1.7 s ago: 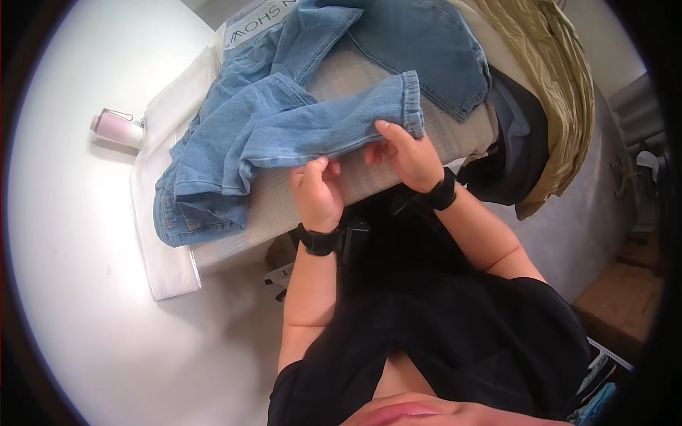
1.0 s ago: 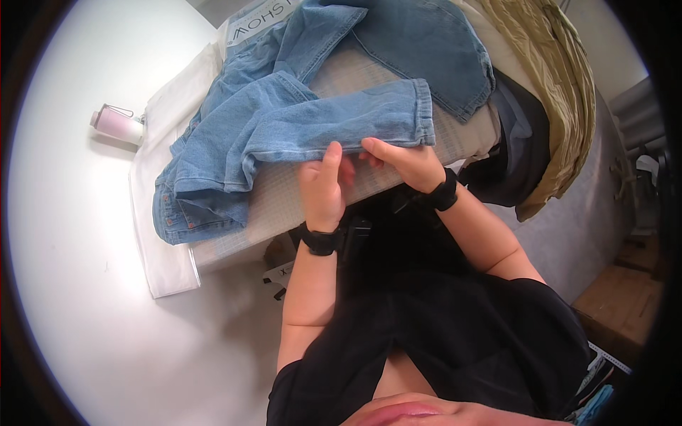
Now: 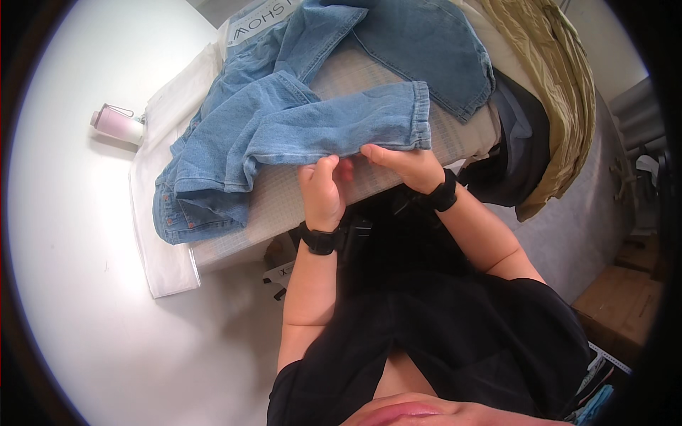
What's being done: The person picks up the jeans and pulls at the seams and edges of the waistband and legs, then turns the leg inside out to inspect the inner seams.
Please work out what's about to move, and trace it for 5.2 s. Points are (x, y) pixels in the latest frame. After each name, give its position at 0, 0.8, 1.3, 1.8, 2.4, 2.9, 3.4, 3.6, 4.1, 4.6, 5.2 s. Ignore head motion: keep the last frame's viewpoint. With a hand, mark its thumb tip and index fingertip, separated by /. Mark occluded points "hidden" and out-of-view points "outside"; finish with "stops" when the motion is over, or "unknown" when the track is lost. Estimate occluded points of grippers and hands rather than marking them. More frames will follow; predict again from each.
left hand: (335, 152)/(344, 151) (347, 144)/(352, 150) (334, 142)/(340, 146) (339, 151)/(348, 153) (340, 141)/(346, 140) (338, 142)/(344, 148) (338, 141)/(342, 144) (340, 140)/(344, 143) (333, 144)/(338, 149) (324, 140)/(333, 147) (316, 139)/(328, 147)
right hand: (370, 149)/(367, 129) (368, 145)/(369, 140) (374, 139)/(370, 138) (370, 146)/(366, 133) (375, 135)/(368, 138) (373, 143)/(372, 150) (377, 148)/(371, 149) (379, 148)/(372, 149) (384, 134)/(369, 138) (391, 134)/(367, 130) (391, 127)/(379, 130)

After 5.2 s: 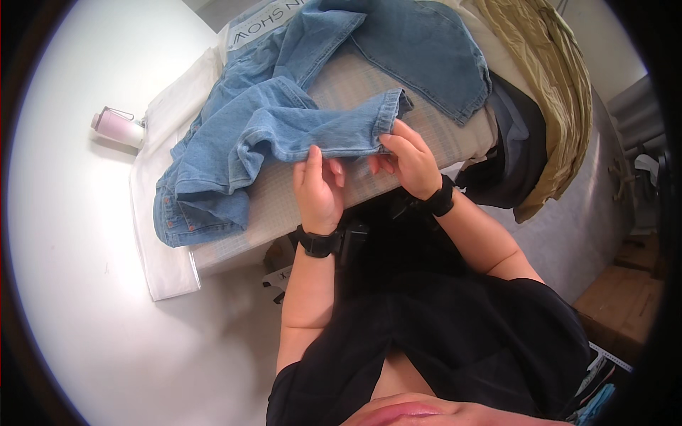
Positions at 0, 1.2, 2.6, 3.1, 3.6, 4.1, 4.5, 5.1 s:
light blue denim jeans: (281, 121) (304, 115) (298, 133) (300, 145) (357, 156) (329, 138) (306, 97) (315, 123)
left hand: (315, 144)/(327, 153) (339, 232)/(340, 224) (276, 190)/(262, 151) (380, 123)/(374, 83) (372, 122)/(362, 119) (267, 144)/(287, 113) (242, 105)/(252, 81) (321, 89)/(319, 67)
right hand: (389, 133)/(377, 135) (500, 133)/(495, 107) (411, 130)/(394, 93) (412, 116)/(409, 109) (416, 111)/(411, 111) (427, 93)/(420, 94) (346, 38)/(343, 34) (342, 70)/(342, 68)

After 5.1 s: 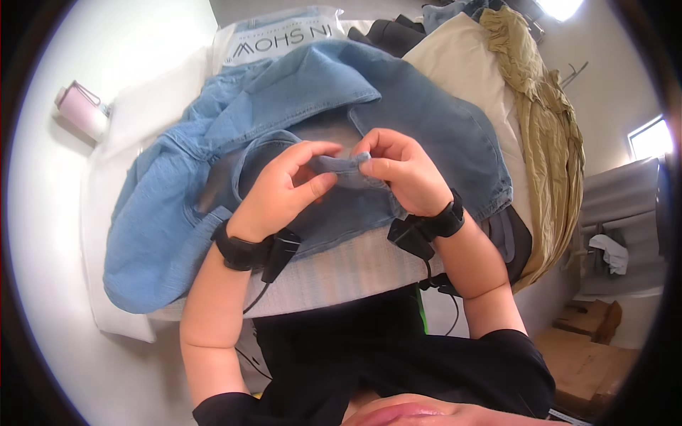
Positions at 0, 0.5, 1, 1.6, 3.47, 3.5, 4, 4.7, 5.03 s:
light blue denim jeans: (314, 213) (321, 217) (319, 194) (321, 201) (298, 175) (297, 177) (297, 190) stops
left hand: (332, 171)/(334, 138) (335, 175)/(329, 173) (311, 163)/(305, 157) (320, 173)/(313, 166) (282, 154)/(294, 147) (282, 154)/(294, 148) (289, 164)/(297, 158) (285, 166)/(290, 166) (282, 159)/(293, 148)
right hand: (365, 158)/(364, 153) (361, 148)/(360, 152) (387, 121)/(381, 126) (362, 166)/(367, 127) (374, 107)/(373, 100) (380, 103)/(380, 91) (345, 145)/(351, 144) (361, 125)/(371, 130) (351, 137)/(364, 133)

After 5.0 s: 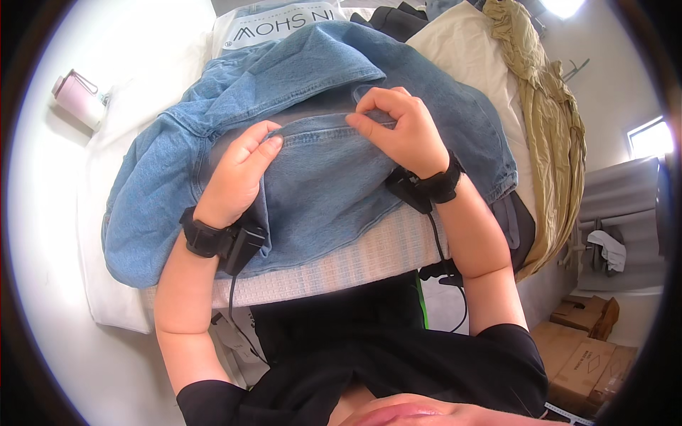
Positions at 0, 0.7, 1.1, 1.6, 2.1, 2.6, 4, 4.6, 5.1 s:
light blue denim jeans: (304, 170) (308, 170) (308, 175) (310, 174) (301, 169) (334, 149) (303, 169) (305, 179) (302, 179)
left hand: (284, 138)/(295, 128) (280, 137)/(293, 133) (287, 143)/(297, 143) (275, 180)/(283, 132) (242, 129)/(255, 125) (312, 179)/(321, 164) (273, 151)/(278, 153) (282, 163)/(286, 164) (282, 155)/(287, 159)
right hand: (355, 116)/(368, 113) (368, 105)/(368, 99) (344, 148)/(342, 122) (344, 137)/(355, 125) (357, 129)/(366, 111) (377, 111)/(382, 100) (449, 79)/(434, 56) (341, 121)/(330, 136) (343, 146)/(339, 148)

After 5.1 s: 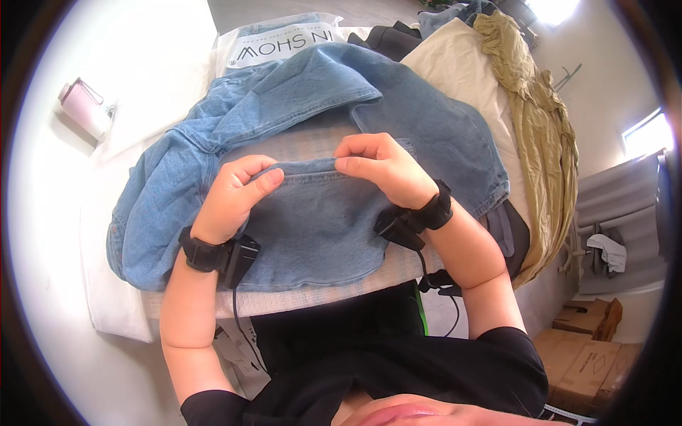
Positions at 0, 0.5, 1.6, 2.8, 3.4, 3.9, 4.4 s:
light blue denim jeans: (304, 194) (296, 202) (293, 223) (290, 208) (298, 206) stops
left hand: (284, 171)/(289, 175) (278, 175)/(286, 175) (294, 197)/(295, 197) (283, 189)/(264, 161) (293, 192)/(290, 180) (288, 193)/(284, 186) (291, 186)/(288, 180)
right hand: (342, 162)/(338, 165) (339, 183)/(331, 168) (330, 201)/(329, 192) (358, 177)/(359, 163) (352, 173)/(345, 144) (335, 191)/(332, 172) (331, 180)/(331, 168)

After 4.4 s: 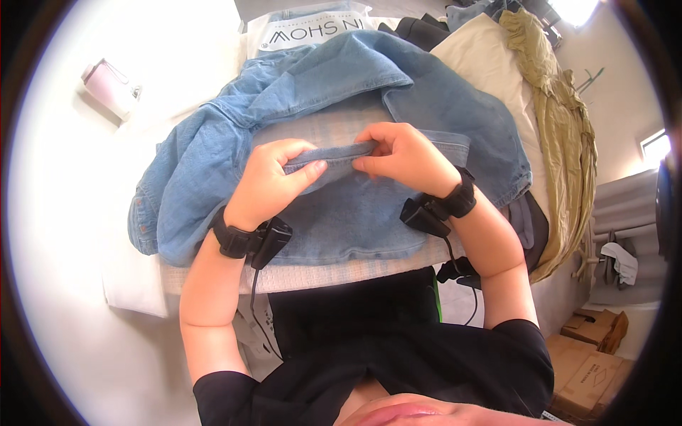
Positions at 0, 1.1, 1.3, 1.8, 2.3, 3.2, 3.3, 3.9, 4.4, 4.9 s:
light blue denim jeans: (330, 183) (338, 115) (336, 122) (339, 120) (343, 133) (339, 136) (340, 137) (329, 127) (316, 116) (330, 123)
left hand: (325, 164)/(321, 159) (305, 105)/(304, 86) (317, 111)/(308, 96) (311, 95)/(296, 84) (338, 120)/(329, 106) (317, 99)/(295, 120) (315, 101)/(293, 125) (306, 90)/(290, 101) (285, 78)/(272, 81) (311, 103)/(299, 95)
right hand: (363, 161)/(363, 150) (407, 84)/(412, 71) (423, 82)/(429, 67) (418, 86)/(426, 66) (408, 109)/(409, 88) (398, 124)/(409, 113) (398, 127)/(410, 116) (394, 121)/(408, 98) (441, 92)/(456, 73) (406, 94)/(414, 66)

